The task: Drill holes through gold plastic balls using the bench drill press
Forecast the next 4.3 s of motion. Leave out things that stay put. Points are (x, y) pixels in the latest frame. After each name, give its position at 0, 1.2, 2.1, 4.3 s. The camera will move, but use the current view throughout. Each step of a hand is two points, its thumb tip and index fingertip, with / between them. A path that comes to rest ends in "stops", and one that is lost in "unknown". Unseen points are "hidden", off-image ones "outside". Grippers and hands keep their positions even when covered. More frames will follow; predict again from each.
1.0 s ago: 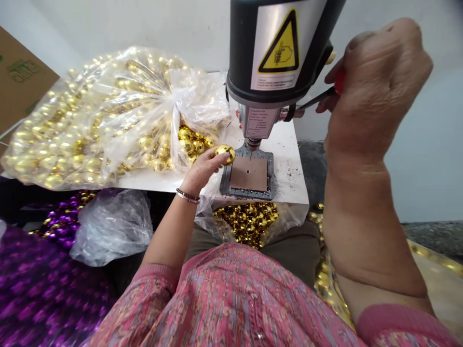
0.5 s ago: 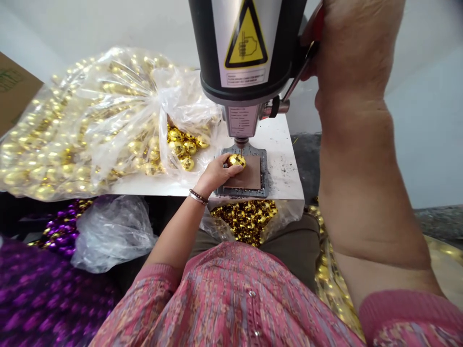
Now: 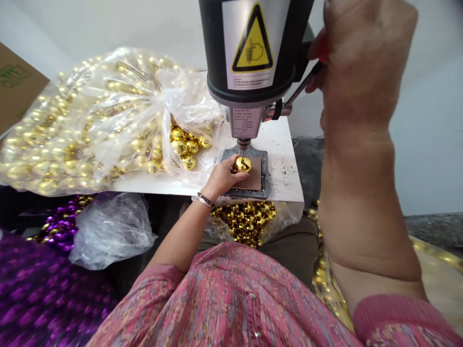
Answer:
drill press feed lever with red knob: (307, 80) (296, 118) (305, 99) (305, 82)
left hand: (245, 174)/(242, 157) (247, 175)/(244, 160) (189, 150)/(195, 140) (246, 175)/(246, 156)
right hand: outside/(336, 29) (330, 103)/(312, 123) (330, 44)/(323, 74) outside/(329, 16)

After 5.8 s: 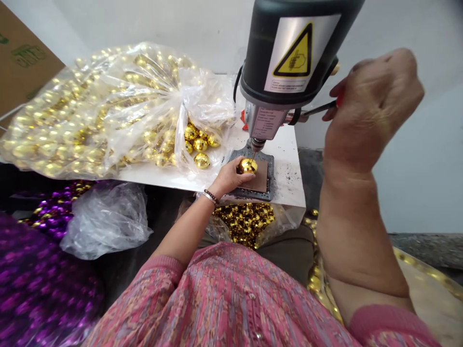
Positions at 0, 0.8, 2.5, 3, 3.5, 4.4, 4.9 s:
drill press feed lever with red knob: (324, 107) (322, 112) (325, 84) (317, 132) (309, 136) (324, 109) (323, 113)
gold plastic ball: (202, 161) (205, 159) (251, 165) (251, 167) (251, 167) (238, 187) hidden
left hand: (253, 177)/(250, 166) (203, 156)/(206, 160) (252, 175)/(250, 159) (253, 176)/(252, 160) (253, 177)/(254, 164) (243, 198)/(239, 177) (223, 181)/(224, 172)
right hand: (373, 66)/(350, 96) (364, 75)/(347, 100) outside/(359, 29) (321, 134)/(316, 141) (319, 149)/(306, 148) (385, 65)/(351, 91) (376, 77)/(345, 99)

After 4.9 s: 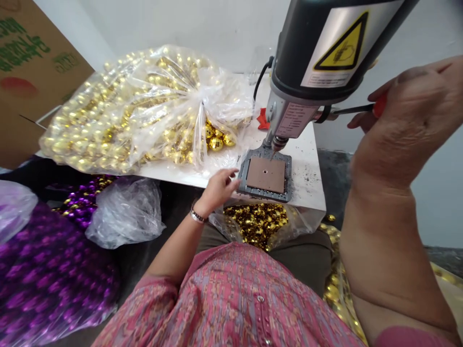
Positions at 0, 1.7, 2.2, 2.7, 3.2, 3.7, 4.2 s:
drill press feed lever with red knob: (357, 109) hidden hidden (363, 86) (346, 118) (336, 131) (356, 106)
gold plastic ball: (216, 144) (255, 161) (262, 163) (266, 166) (267, 167) (268, 166) (263, 171)
left hand: (238, 180)/(239, 171) (262, 167)/(256, 158) (266, 170)/(263, 160) (271, 176)/(268, 163) (270, 176)/(268, 160) (271, 177)/(270, 164) (268, 182)/(266, 170)

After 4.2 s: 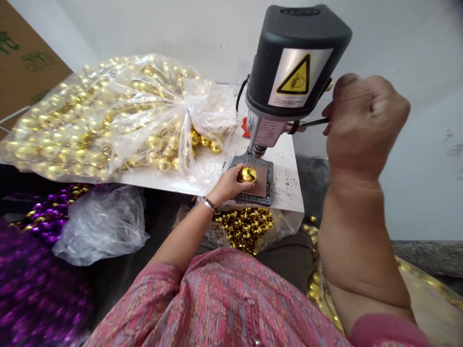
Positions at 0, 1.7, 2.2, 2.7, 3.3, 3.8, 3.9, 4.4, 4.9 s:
drill press feed lever with red knob: (318, 121) hidden hidden (321, 105) (309, 143) (301, 148) (304, 144) (321, 116) (320, 118)
gold plastic ball: (216, 147) (240, 169) (245, 169) (250, 172) (250, 172) (252, 172) (252, 172) (243, 206) hidden
left hand: (252, 187)/(251, 175) (245, 172)/(243, 171) (249, 172)/(247, 168) (253, 180)/(251, 167) (253, 180)/(251, 164) (253, 181)/(253, 168) (253, 181)/(253, 168) (242, 213)/(244, 196) (188, 152)/(189, 149)

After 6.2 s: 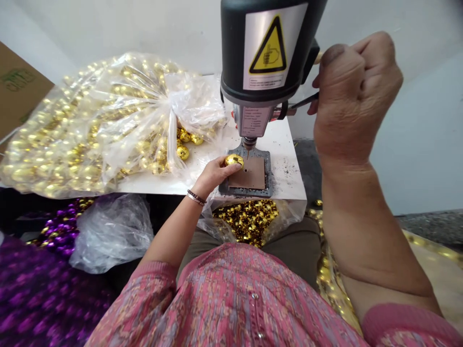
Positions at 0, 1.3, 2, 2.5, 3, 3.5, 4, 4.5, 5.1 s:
drill press feed lever with red knob: (307, 100) hidden hidden (310, 112) (300, 132) (304, 114) (309, 98) (309, 99) (306, 106)
gold plastic ball: (234, 162) (239, 163) (245, 165) (246, 166) (248, 165) (248, 165) (234, 216) hidden hidden
gold plastic ball: (182, 152) (182, 152) (182, 152) (182, 152) (182, 152) (182, 152) (182, 152) (190, 151) (218, 162)
left hand: (242, 165)/(239, 162) (247, 167)/(244, 162) (249, 173)/(245, 157) (250, 175)/(248, 158) (251, 174)/(249, 159) (250, 174)/(248, 159) (227, 181)/(226, 169) (190, 157)/(190, 150) (223, 168)/(222, 148)

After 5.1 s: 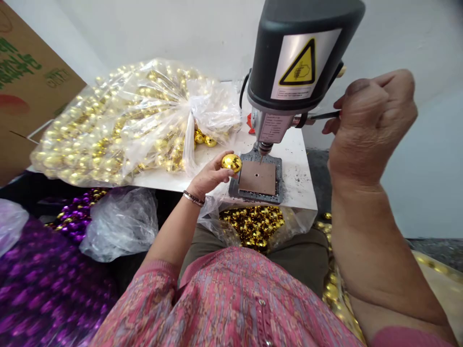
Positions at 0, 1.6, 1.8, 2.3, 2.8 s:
drill press feed lever with red knob: (327, 116) (334, 94) (330, 117) (320, 136) (308, 142)
gold plastic ball: (231, 164) (258, 169) stops
left hand: (235, 170)/(235, 151) (262, 178)/(259, 161) (262, 179)/(259, 162) (263, 179)/(261, 163) (262, 179)/(261, 167)
right hand: (359, 77)/(348, 104) (364, 20)/(362, 59) (345, 90)/(357, 111) (320, 143)/(314, 146) (313, 156)/(310, 160)

